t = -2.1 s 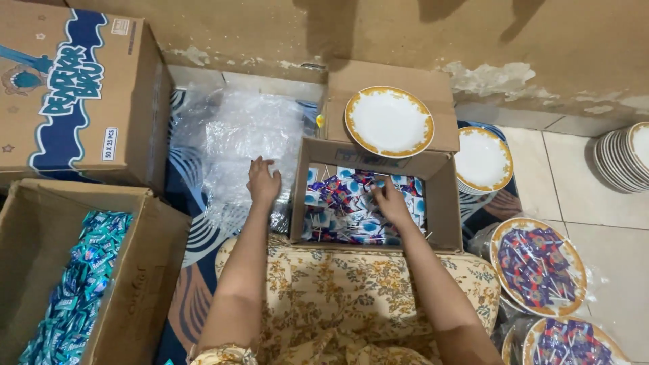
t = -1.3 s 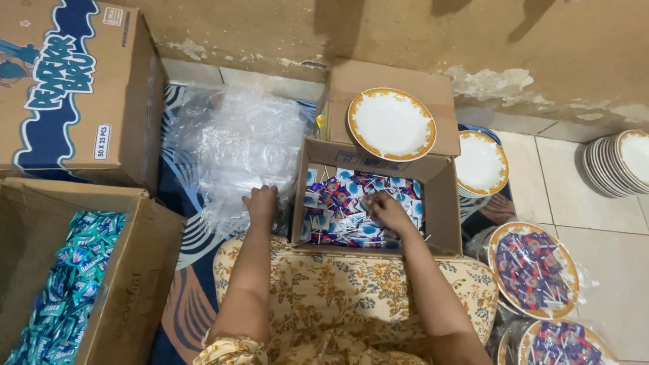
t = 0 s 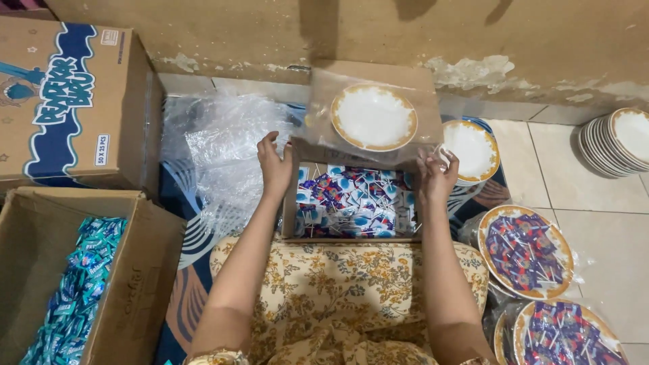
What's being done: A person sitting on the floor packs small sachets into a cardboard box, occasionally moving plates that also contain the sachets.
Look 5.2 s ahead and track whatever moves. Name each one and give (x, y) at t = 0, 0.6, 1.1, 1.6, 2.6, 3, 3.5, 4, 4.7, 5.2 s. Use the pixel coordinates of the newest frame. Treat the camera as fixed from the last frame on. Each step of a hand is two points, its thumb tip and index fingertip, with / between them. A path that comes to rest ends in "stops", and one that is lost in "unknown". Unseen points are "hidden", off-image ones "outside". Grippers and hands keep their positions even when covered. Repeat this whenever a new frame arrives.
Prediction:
white plate with gold rim: (374, 118) (374, 118) (374, 118) (375, 118) (385, 217) (380, 189) (380, 144) (373, 136) (375, 119) (372, 106)
clear plastic bag: (365, 124) (345, 126) (360, 166) (320, 120) (369, 124) (369, 116) (363, 102) (359, 93) (375, 110) (367, 123)
left hand: (288, 146)/(277, 134) (332, 152)/(327, 149) (305, 145)/(293, 119) (281, 133)/(280, 135) (341, 145)/(330, 139) (330, 141)/(332, 144) (354, 156)/(331, 137) (345, 151)/(333, 145) (336, 168)/(336, 153) (329, 180)/(328, 172)
right hand: (427, 157)/(443, 149) (366, 170)/(369, 169) (425, 158)/(425, 158) (394, 136)/(393, 144) (415, 206)/(404, 202) (417, 188)/(415, 178) (398, 171)/(410, 163) (392, 164)/(393, 165) (384, 145)/(385, 150) (376, 132)/(379, 132)

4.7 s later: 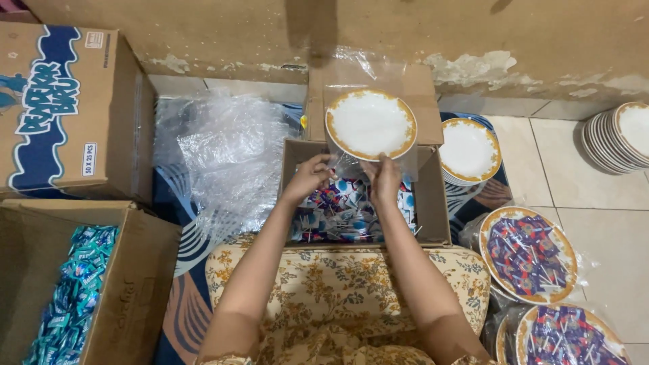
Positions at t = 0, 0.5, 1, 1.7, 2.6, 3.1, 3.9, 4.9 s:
white plate with gold rim: (371, 125) (368, 109) (367, 108) (367, 108) (367, 108) (367, 108) (370, 122) (373, 122)
clear plastic bag: (371, 114) (364, 126) (367, 126) (364, 121) (367, 129) (368, 128) (366, 133) (373, 134)
left hand: (332, 174)/(332, 158) (325, 185)/(324, 177) (343, 189)/(325, 152) (318, 174)/(326, 168) (346, 165)/(332, 149) (325, 168)/(331, 155) (318, 133)/(323, 142) (334, 173)/(344, 163)
right hand: (381, 150)/(382, 155) (373, 135)/(377, 134) (375, 183)/(398, 173) (414, 163)/(410, 154) (389, 161)/(403, 153) (414, 162)/(417, 156) (398, 147)/(400, 155) (423, 153)/(423, 154)

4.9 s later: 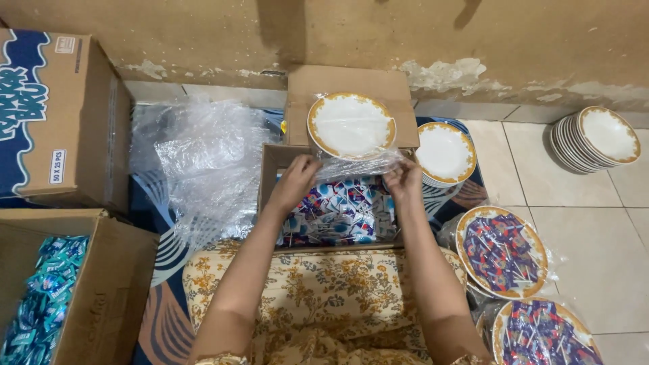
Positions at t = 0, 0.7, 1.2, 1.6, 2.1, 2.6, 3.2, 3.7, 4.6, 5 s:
purple wrapped lollipop: hidden hidden hidden hidden hidden (360, 201) (370, 160) (346, 130) stops
purple wrapped lollipop: hidden hidden hidden hidden hidden hidden hidden (323, 199) (347, 134) (347, 134)
left hand: (313, 176)/(323, 166) (312, 136)/(313, 139) (318, 164)/(328, 150) (311, 156)/(328, 120) (302, 226)/(306, 215) (300, 217)/(303, 210) (308, 216)/(306, 215) (313, 211)/(317, 203) (299, 200)/(302, 195) (303, 210)/(310, 201)
right hand: (400, 156)/(401, 157) (388, 152)/(387, 156) (374, 161)/(372, 150) (382, 160)/(379, 144) (346, 235)/(342, 218) (362, 201)/(360, 190) (372, 165)/(369, 154) (325, 210)/(325, 182) (323, 217)/(317, 206) (324, 209)/(320, 198)

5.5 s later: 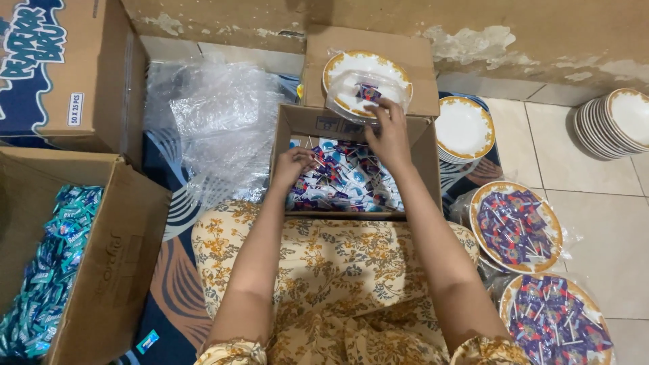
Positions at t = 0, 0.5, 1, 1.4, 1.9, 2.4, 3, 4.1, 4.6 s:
purple wrapped lollipop: (373, 107) (353, 92) stops
purple wrapped lollipop: hidden hidden hidden (360, 183) (389, 107) (374, 102) stops
purple wrapped lollipop: hidden hidden hidden hidden hidden hidden hidden (371, 168) (374, 129)
left hand: (313, 160)/(315, 153) (301, 153)/(305, 146) (313, 181)/(314, 171) (319, 185)/(319, 180) (310, 168)/(313, 167) (315, 159)/(318, 164) (314, 176)/(318, 177) (309, 182)/(310, 178) (310, 160)/(309, 154)
right hand: (367, 129)/(366, 109) (366, 133)/(359, 126) (362, 182)/(351, 173) (360, 189)/(355, 185) (386, 122)/(404, 87) (348, 162)/(339, 140) (385, 122)/(379, 108) (366, 177)/(366, 168) (379, 131)/(379, 124)

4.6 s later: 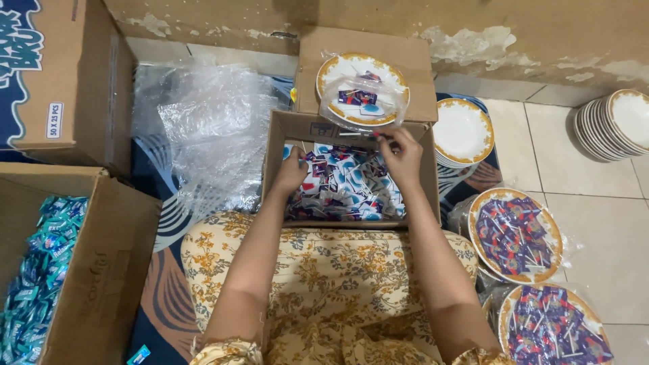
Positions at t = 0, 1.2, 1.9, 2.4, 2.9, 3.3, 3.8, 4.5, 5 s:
purple wrapped lollipop: (371, 135) (369, 103) hidden hidden hidden hidden hidden hidden hidden
purple wrapped lollipop: (302, 159) (357, 113) (358, 108) (358, 108) hidden hidden hidden hidden hidden
left hand: (306, 166)/(306, 159) (351, 137)/(356, 130) (331, 167)/(332, 162) (319, 165)/(311, 146) (308, 168)/(310, 158) (310, 169)/(312, 157) (309, 172)/(312, 160) (309, 172)/(312, 161) (308, 169)/(310, 156)
right hand: (377, 138)/(376, 131) (386, 179)/(386, 168) (373, 173)/(372, 167) (367, 124)/(374, 105) (345, 104)/(350, 96) (359, 114)/(368, 116) (363, 112)/(371, 115) (357, 112)/(371, 117) (370, 104)/(371, 112)

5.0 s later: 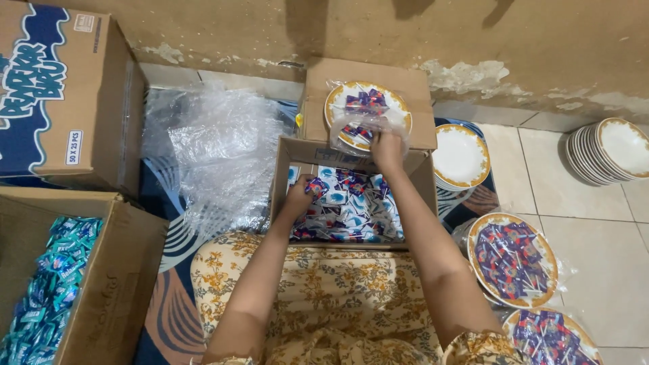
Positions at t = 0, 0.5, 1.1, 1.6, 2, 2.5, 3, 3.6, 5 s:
purple wrapped lollipop: (315, 187) (318, 188) (321, 176) (369, 125) (363, 117) hidden hidden hidden hidden
left hand: (314, 191)/(315, 178) (316, 191)/(317, 179) (326, 180)/(323, 164) (387, 151)/(381, 135) (373, 162)/(375, 127) (347, 222)/(352, 207) (332, 226)/(333, 207) (318, 188)/(319, 179) (325, 208)/(330, 197)
right hand: (375, 132)/(376, 139) (343, 144)/(340, 133) (369, 166)/(362, 158) (401, 207)/(400, 198) (392, 210)/(391, 200) (379, 201)/(382, 182) (380, 191)/(377, 189) (378, 175)/(385, 161) (382, 198)/(380, 194)

